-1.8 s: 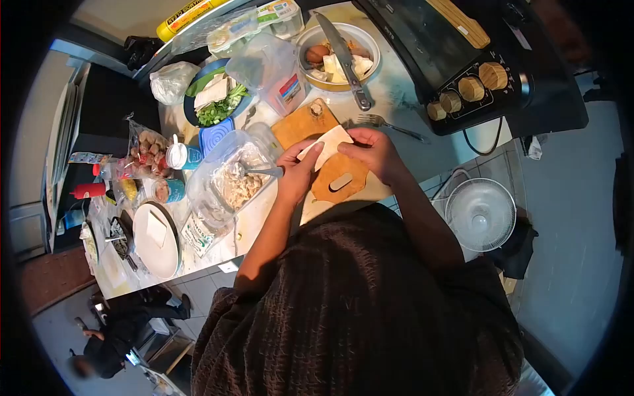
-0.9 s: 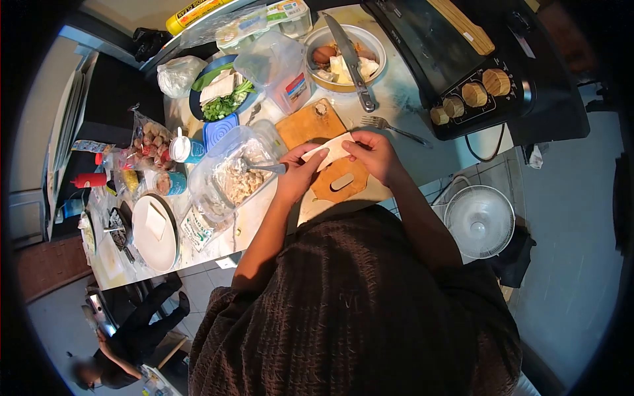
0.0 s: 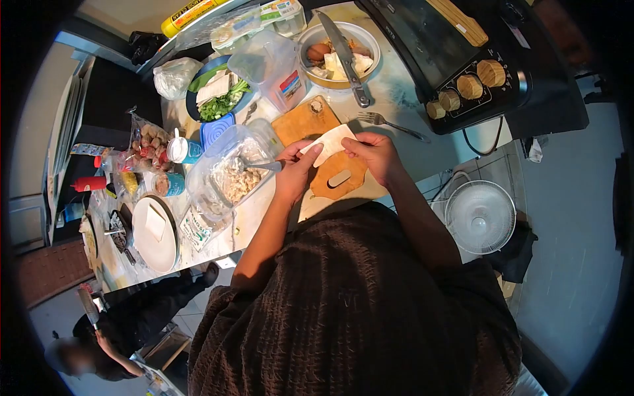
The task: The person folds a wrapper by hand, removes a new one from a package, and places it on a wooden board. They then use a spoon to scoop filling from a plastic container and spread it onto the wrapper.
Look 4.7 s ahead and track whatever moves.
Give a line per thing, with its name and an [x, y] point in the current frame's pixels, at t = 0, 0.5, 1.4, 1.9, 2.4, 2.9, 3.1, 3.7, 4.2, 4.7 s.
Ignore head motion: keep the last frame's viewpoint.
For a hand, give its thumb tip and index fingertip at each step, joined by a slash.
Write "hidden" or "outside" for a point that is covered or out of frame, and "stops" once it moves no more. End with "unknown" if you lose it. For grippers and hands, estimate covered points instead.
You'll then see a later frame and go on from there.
pale folded wonton wrapper: [330, 143] [332, 147] [331, 146] [328, 147] [332, 148] [333, 144] [335, 142] [352, 154] [352, 181] [343, 188]
left hand: [317, 148]/[317, 144] [320, 146]/[320, 144] [318, 154]/[319, 160] [317, 155]/[316, 158] [324, 153]/[325, 149] [326, 143]/[329, 142] [329, 141]/[329, 139] [347, 155]/[348, 151] [345, 178]/[348, 176] [338, 185]/[342, 183]
right hand: [344, 143]/[342, 143] [343, 141]/[338, 141] [340, 141]/[334, 138] [336, 143]/[330, 142] [336, 145]/[331, 144] [340, 140]/[334, 141] [342, 138]/[336, 139] [362, 154]/[355, 154] [363, 185]/[358, 183] [356, 194]/[352, 190]

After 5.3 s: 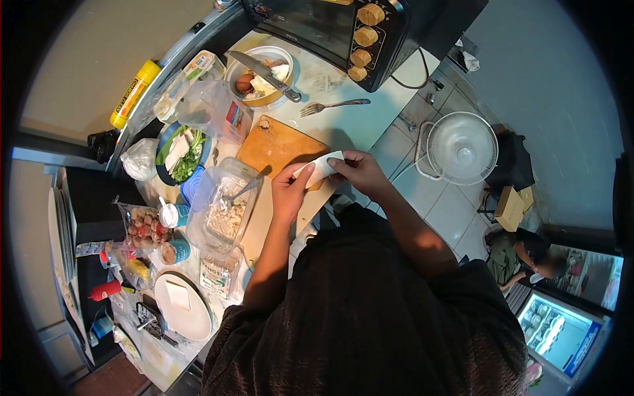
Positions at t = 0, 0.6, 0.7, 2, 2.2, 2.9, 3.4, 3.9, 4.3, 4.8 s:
pale folded wonton wrapper: [320, 167] [316, 158] [313, 157] [148, 158] [165, 158] [167, 159] [173, 159] [166, 153] [153, 137] [167, 157]
left hand: [310, 169]/[311, 166] [307, 162]/[306, 160] [301, 163]/[301, 161] [196, 272]/[202, 269] [192, 283]/[197, 280] [183, 263]/[187, 261] [181, 259]/[185, 255] stops
right hand: [332, 161]/[327, 162] [324, 153]/[320, 155] [321, 151]/[318, 153] [151, 153]/[149, 150] [172, 150]/[169, 149] [179, 165]/[168, 150] [178, 162]/[177, 147] [166, 158]/[170, 144] [151, 144]/[156, 132] [171, 161]/[173, 149]

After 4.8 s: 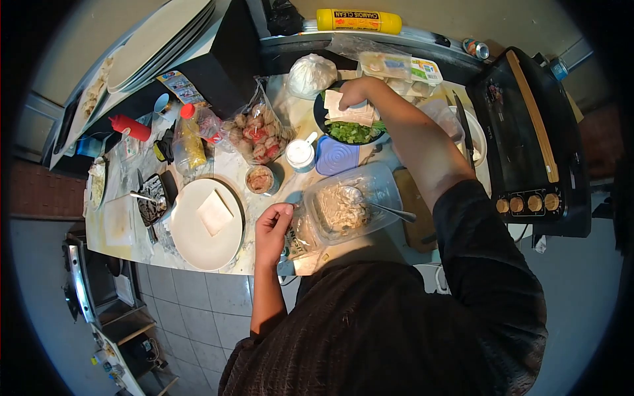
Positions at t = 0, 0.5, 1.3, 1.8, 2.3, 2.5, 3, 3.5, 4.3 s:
right hand: [343, 112]/[346, 100] [343, 113]/[347, 103] [341, 113]/[342, 106] [334, 115]/[342, 105] [339, 106]/[348, 102] [342, 115]/[347, 105] [334, 117]/[341, 106] [335, 98]/[345, 93] [357, 107]/[360, 98]

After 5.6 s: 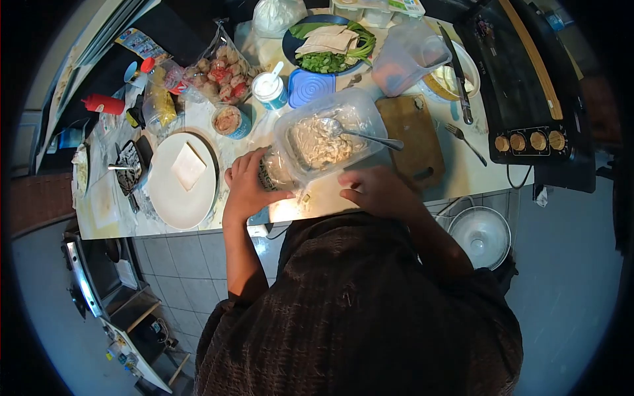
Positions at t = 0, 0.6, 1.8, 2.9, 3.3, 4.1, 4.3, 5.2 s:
flat square wonton wrapper: hidden hidden hidden hidden hidden [299, 188] [319, 187] [414, 159]
clear wrapper package with green print: [274, 172] [286, 191] [280, 190] [284, 189] [284, 190] [288, 188] [289, 188] [255, 200]
left hand: [288, 194]/[264, 150] [281, 214]/[276, 168] [280, 217]/[253, 172] unknown
right hand: [347, 196]/[345, 184] [312, 194]/[311, 186] [297, 204]/[284, 186] [285, 195]/[287, 194] [280, 200]/[284, 200] [298, 192]/[304, 192] [322, 191]/[325, 190] [456, 166]/[458, 161]

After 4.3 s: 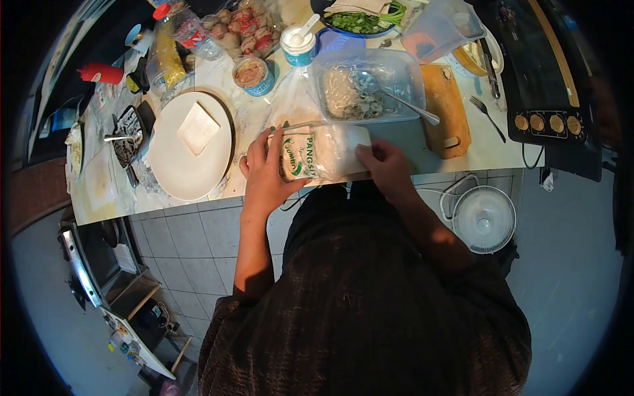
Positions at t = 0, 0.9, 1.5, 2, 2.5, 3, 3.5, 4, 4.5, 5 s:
flat square wonton wrapper: [349, 149] [444, 127] stops
clear wrapper package with green print: [308, 153] [345, 153] stops
metal spoon: [401, 101] [401, 101] [401, 101] [395, 92] [416, 89] [411, 101] [401, 101] [407, 92] [467, 135] [462, 143]
clear plastic container of filling: [369, 87] [369, 87] [369, 87] [360, 90] [361, 92] [360, 93] [358, 94] [360, 92] [363, 90] [374, 91]
left hand: [303, 183]/[281, 130] [375, 116]/[359, 87] [334, 108]/[311, 98] [321, 100]/[311, 93] [319, 98]/[309, 91] [318, 95]/[308, 91] [317, 95]/[308, 90] [321, 94]/[310, 90] [339, 88]/[319, 81] [426, 128]/[425, 124]
right hand: [356, 152]/[357, 152] [482, 138]/[483, 134] [459, 119]/[458, 119] [416, 98]/[414, 97] [455, 96]/[440, 87] [441, 105]/[429, 99] [423, 92]/[414, 93] [435, 91]/[425, 90] [485, 160]/[482, 151] [475, 177]/[476, 159]

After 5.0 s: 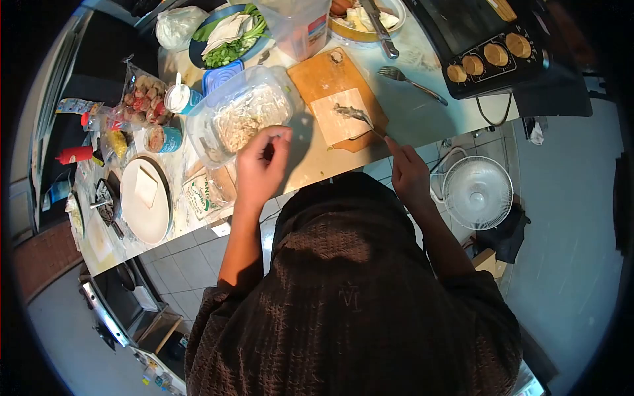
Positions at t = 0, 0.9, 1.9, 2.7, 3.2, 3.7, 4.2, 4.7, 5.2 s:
metal spoon: [371, 126] [374, 126] [383, 122] [382, 122] [376, 124] [374, 128] [379, 129] [379, 126] [375, 127]
left hand: [283, 135]/[284, 131] [316, 145]/[310, 139] [323, 140]/[319, 137] [334, 136]/[327, 110] [332, 136]/[318, 115] [330, 132]/[314, 124] [333, 138]/[323, 112] stops
right hand: [397, 160]/[388, 139] [400, 162]/[391, 142] [406, 156]/[401, 139] [405, 157]/[401, 140] [401, 158]/[396, 141] [399, 159]/[394, 144] [404, 159]/[402, 145] [402, 155]/[399, 141] [401, 160]/[396, 146]

